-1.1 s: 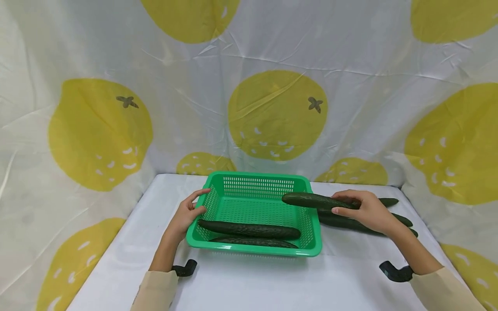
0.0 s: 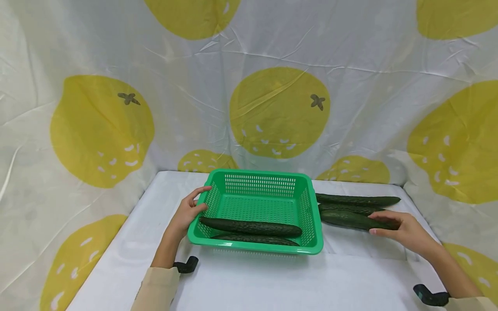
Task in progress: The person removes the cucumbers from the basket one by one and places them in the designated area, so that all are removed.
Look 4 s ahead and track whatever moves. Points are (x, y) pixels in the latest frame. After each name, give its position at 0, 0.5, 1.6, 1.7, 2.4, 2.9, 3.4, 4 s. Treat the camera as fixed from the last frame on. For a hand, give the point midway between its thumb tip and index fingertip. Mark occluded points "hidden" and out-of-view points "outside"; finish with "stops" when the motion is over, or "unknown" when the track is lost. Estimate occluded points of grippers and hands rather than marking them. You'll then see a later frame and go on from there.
dark green cucumber: (370, 222) (368, 227) (371, 233) stops
right hand: (366, 224) (360, 228) (357, 217) (352, 212) (321, 197) (297, 197) (274, 203) (257, 215)

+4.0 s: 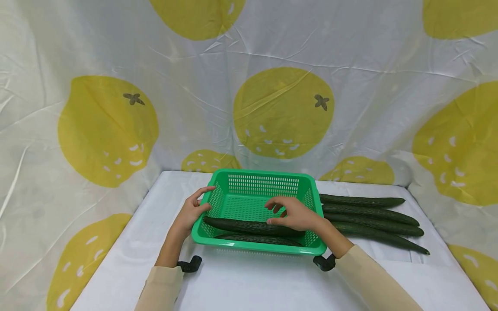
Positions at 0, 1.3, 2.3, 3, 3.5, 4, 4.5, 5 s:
dark green cucumber: (254, 227) (255, 227) (254, 222) (268, 207) (295, 210) (326, 213) (353, 217) (372, 226)
right hand: (261, 215) (260, 230) (259, 224) (276, 212) (302, 214) (333, 217) (358, 223) (374, 231)

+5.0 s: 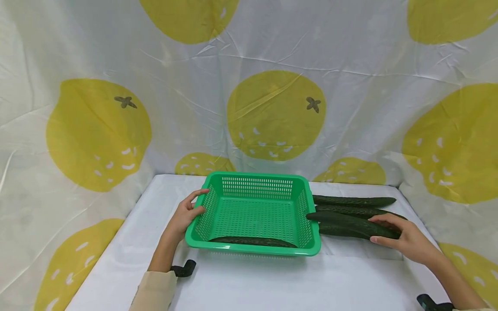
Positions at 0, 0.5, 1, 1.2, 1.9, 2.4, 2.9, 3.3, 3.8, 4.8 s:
dark green cucumber: (365, 225) (373, 231) (375, 238) (375, 239) (374, 244) stops
right hand: (367, 231) (377, 236) (377, 242) (375, 243) (372, 248) (367, 240) (350, 219) (326, 207) (292, 205) (248, 222)

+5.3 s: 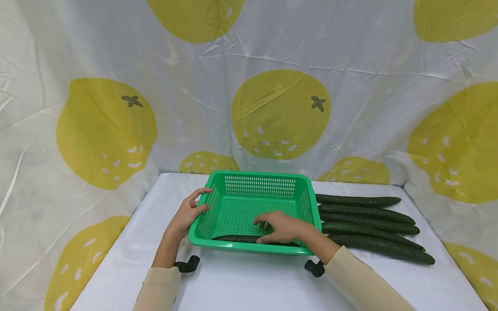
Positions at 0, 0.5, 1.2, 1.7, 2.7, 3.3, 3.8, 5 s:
dark green cucumber: (257, 239) (257, 239) (260, 238) (257, 223) (270, 212) (303, 210) (330, 214) (374, 232)
right hand: (250, 235) (251, 242) (252, 239) (250, 225) (267, 214) (300, 213) (328, 217) (370, 235)

